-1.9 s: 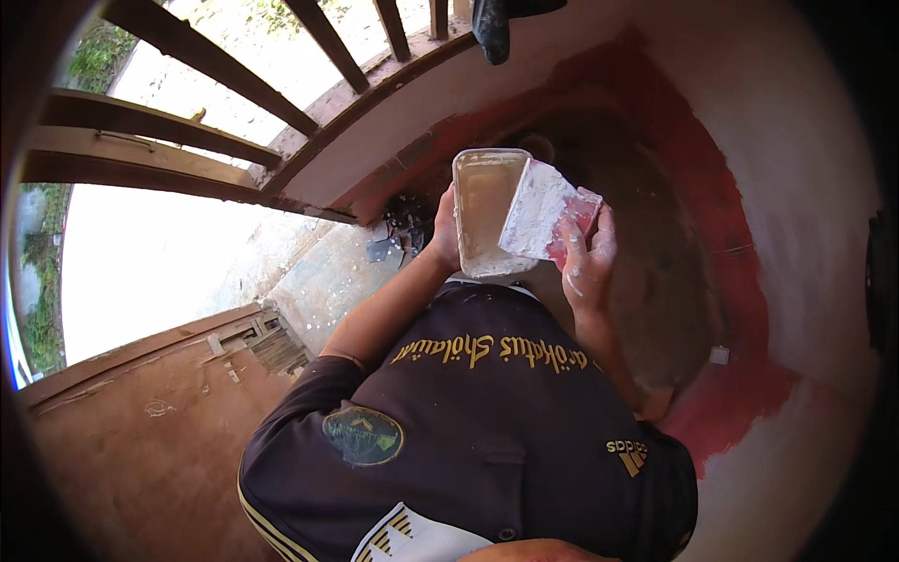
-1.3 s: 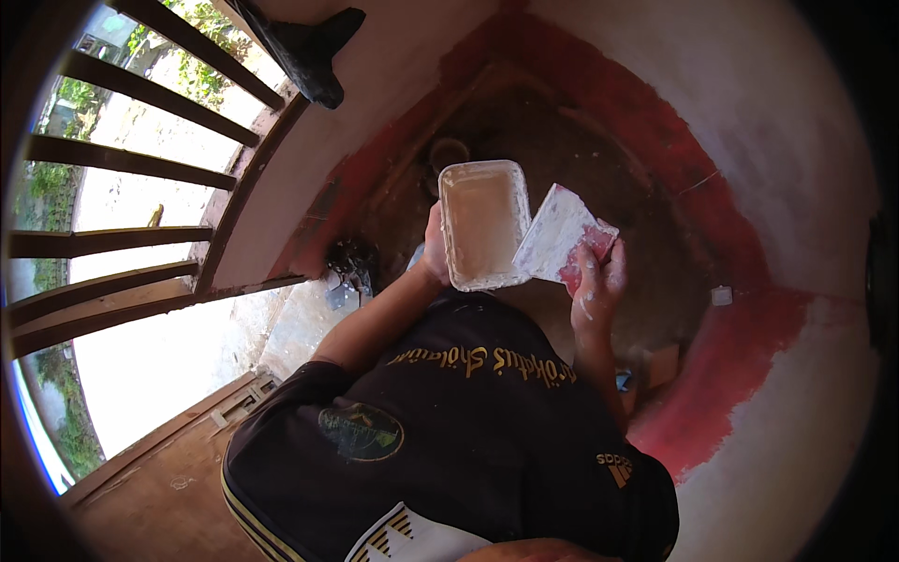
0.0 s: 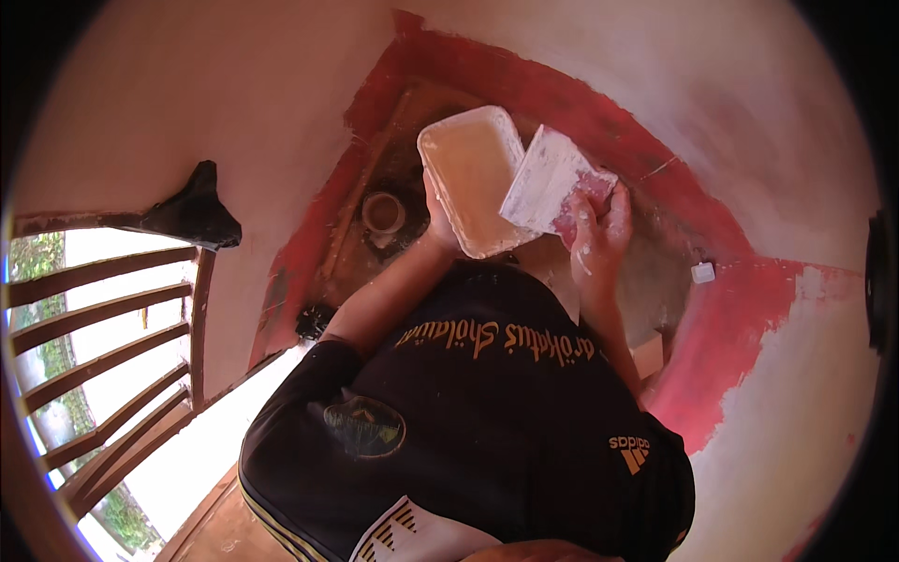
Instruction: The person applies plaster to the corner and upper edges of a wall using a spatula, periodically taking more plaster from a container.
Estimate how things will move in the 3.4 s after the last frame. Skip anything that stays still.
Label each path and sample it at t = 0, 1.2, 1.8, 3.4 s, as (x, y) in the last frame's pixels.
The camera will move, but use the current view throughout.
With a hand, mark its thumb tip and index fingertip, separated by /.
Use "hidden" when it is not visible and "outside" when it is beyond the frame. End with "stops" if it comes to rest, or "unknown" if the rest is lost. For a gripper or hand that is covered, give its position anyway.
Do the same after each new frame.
rectangular plastic plaster container: (479, 181) (651, 174) (625, 171) hidden
red plaster-covered spatula: (556, 185) (659, 176) (651, 165) outside
left hand: (421, 157)/(485, 134) (627, 136)/(656, 146) (600, 138)/(627, 144) unknown
right hand: (581, 195)/(594, 169) (670, 171)/(668, 151) (671, 164)/(663, 150) outside

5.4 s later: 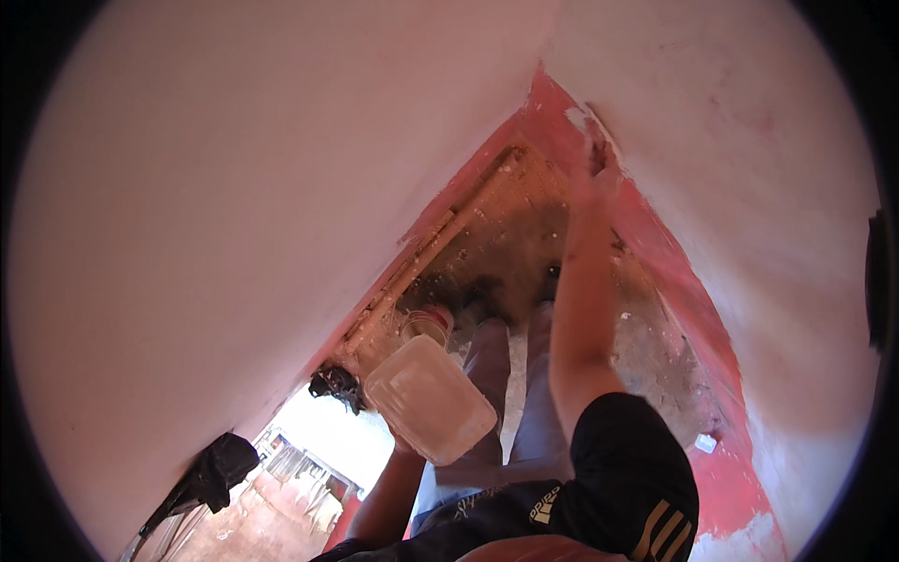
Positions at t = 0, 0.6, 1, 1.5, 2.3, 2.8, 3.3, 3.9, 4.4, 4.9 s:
red plaster-covered spatula: (593, 133) (597, 147) (558, 124) (558, 107) (551, 130) (568, 97) (567, 124) (573, 118) (550, 147) (584, 126)
right hand: (597, 150)/(592, 131) (571, 141)/(573, 131) (563, 131)/(561, 121) (547, 113)/(545, 101) (561, 120)/(563, 109) (566, 113)/(563, 99) (568, 123)/(569, 110) (572, 140)/(573, 126) (559, 143)/(558, 131) (573, 125)/(574, 116)

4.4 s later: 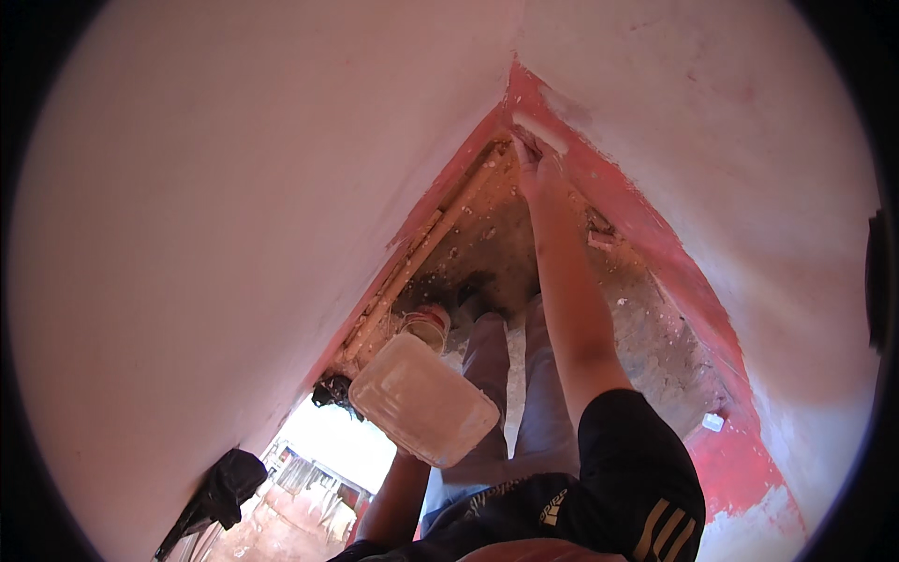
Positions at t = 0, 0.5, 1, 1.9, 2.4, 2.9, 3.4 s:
red plaster-covered spatula: (537, 138) (570, 114) (574, 92) hidden hidden hidden hidden
right hand: (546, 133)/(544, 121) (558, 114)/(559, 104) (590, 119)/(585, 102) unknown

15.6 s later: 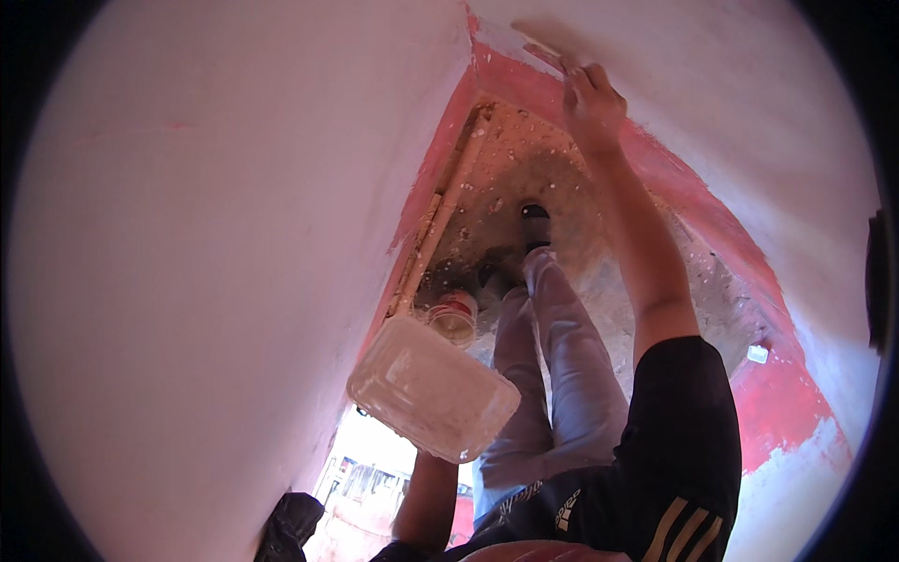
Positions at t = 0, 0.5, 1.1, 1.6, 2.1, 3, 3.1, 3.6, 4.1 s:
rectangular plastic plaster container: hidden hidden outside hidden hidden hidden hidden (376, 410) (375, 391)
red plaster-covered spatula: (545, 49) (593, 95) hidden hidden hidden hidden hidden (523, 82) (489, 16)
right hand: (568, 85)/(560, 69) (607, 111)/(602, 92) unknown

